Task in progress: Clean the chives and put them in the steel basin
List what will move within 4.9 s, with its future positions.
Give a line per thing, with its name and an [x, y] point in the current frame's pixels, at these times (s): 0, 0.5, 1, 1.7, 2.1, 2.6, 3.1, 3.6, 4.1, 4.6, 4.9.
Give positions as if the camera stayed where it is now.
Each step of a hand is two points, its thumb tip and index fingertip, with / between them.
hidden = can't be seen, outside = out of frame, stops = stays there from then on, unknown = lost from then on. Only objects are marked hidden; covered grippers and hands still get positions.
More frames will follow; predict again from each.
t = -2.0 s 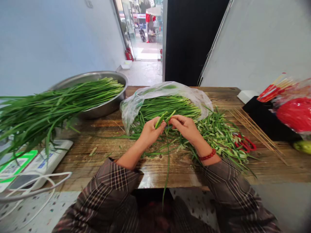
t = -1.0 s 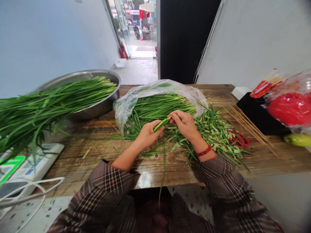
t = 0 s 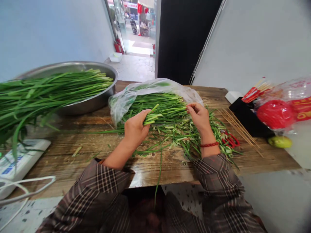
small bunch of chives: [150, 118] [153, 120] [157, 123] [159, 124] [152, 120] [153, 121] [153, 120] [154, 121] [153, 121] [132, 106] [134, 116]
left hand: [151, 119]/[153, 112] [160, 119]/[161, 125] [160, 124]/[157, 129] [159, 127]/[157, 130] [157, 120]/[157, 127] [160, 123]/[161, 130] [160, 123]/[158, 126] [160, 125]/[159, 126] [159, 124]/[157, 128] [139, 107]/[140, 112] [136, 111]/[135, 106]
right hand: [187, 107]/[185, 108] [172, 116]/[170, 115] [165, 118]/[165, 120] [166, 116]/[166, 120] [181, 108]/[181, 116] [168, 117]/[169, 121] [182, 107]/[179, 114] [164, 122]/[167, 112] [177, 114]/[177, 111] [187, 107]/[183, 109] [182, 122]/[182, 121]

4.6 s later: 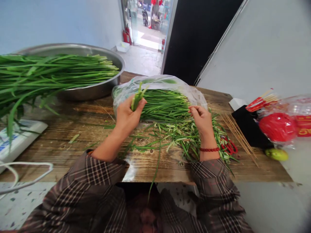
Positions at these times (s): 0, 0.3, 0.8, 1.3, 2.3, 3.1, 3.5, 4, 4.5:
small bunch of chives: [138, 99] [138, 109] [151, 111] [159, 118] [157, 118] [157, 115] [157, 115] [134, 113] [152, 108]
left hand: [145, 101]/[144, 106] [141, 105]/[141, 99] [157, 111]/[161, 109] [164, 121]/[160, 125] [161, 120]/[158, 125] [158, 118]/[157, 119] [159, 118]/[156, 122] [134, 103]/[135, 95] [152, 112]/[153, 113]
right hand: [192, 108]/[188, 109] [184, 122]/[184, 121] [178, 116]/[177, 119] [170, 120]/[170, 114] [171, 119]/[171, 115] [178, 111]/[175, 109] [173, 113]/[169, 113] [195, 108]/[194, 103] [182, 108]/[179, 105]

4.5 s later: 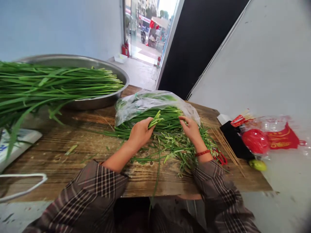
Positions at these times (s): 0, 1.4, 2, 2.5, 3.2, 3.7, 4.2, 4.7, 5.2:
small bunch of chives: [154, 121] [152, 123] [156, 127] [156, 126] [158, 133] [155, 148] [155, 144] [154, 135] [159, 131]
translucent plastic bag: [155, 100] [151, 105] [161, 95] [173, 104] [162, 110] [158, 113] [160, 110] [163, 106] [163, 106]
pile of chive scraps: [185, 144] [185, 144] [185, 144] [185, 144] [185, 144] [185, 144] [185, 144] [198, 162] [205, 150]
left hand: [155, 125]/[154, 125] [152, 125]/[153, 125] [152, 127]/[156, 123] [153, 130]/[154, 131] [154, 135]/[155, 134] [152, 142]/[152, 144] [149, 140]/[151, 142] [149, 138]/[154, 136] [154, 134]/[160, 131]
right hand: [180, 122]/[178, 119] [182, 91]/[183, 95] [196, 75]/[190, 86] [214, 74]/[211, 70] [172, 142]/[163, 134] [182, 110]/[181, 109] unknown

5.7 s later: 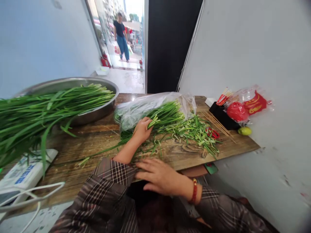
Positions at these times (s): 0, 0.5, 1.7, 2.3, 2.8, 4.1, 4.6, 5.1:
small bunch of chives: [153, 122] [153, 124] [153, 124] [139, 117] hidden [149, 114] [151, 119] [154, 117]
pile of chive scraps: [194, 131] [196, 125] [203, 127] stops
few loose chive stalks: hidden hidden hidden hidden hidden hidden [179, 120] [167, 127]
left hand: [153, 125]/[155, 124] [153, 127]/[155, 126] [152, 127]/[154, 128] [145, 120]/[146, 120] unknown
right hand: [147, 185]/[139, 172] [181, 134]/[177, 130] [178, 124]/[175, 125] [162, 118]/[160, 115] [166, 122]/[162, 117] [183, 107]/[181, 104] [191, 107]/[190, 106] [174, 114]/[172, 114]

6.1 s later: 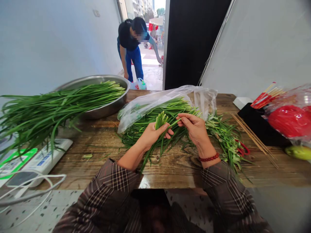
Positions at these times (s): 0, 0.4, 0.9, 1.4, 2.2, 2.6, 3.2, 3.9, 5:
small bunch of chives: [160, 122] [164, 124] [165, 124] [166, 125] [168, 127] [169, 126] [168, 127] stops
left hand: [170, 125]/[171, 129] [174, 128]/[173, 132] [170, 127]/[168, 132] [169, 127]/[167, 134] [170, 130]/[168, 131] stops
right hand: [181, 118]/[179, 115] [180, 119]/[177, 116] [174, 123]/[174, 115] [172, 127]/[173, 114] [173, 128]/[172, 116] [173, 129]/[172, 117] [183, 122]/[182, 116] [174, 127]/[172, 125] [183, 123]/[181, 120]

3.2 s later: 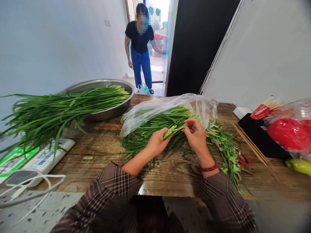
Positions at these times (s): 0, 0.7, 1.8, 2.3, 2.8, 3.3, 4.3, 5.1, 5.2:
small bunch of chives: [170, 133] [167, 131] [168, 132] [167, 131] [164, 128] [167, 122] [176, 128] [177, 131] [177, 132]
left hand: [171, 135]/[168, 138] [172, 134]/[170, 137] [171, 134]/[169, 136] [173, 134]/[170, 137] [171, 133]/[170, 132] [175, 123]/[175, 123] [177, 130]/[174, 134] [181, 134]/[178, 134] [180, 134]/[178, 135]
right hand: [185, 128]/[184, 122] [177, 133]/[174, 130] [185, 129]/[184, 126] [195, 122]/[191, 121] [201, 117]/[199, 115] [192, 122]/[192, 121] [188, 122]/[187, 125] [188, 124]/[186, 126] [196, 120]/[193, 122]

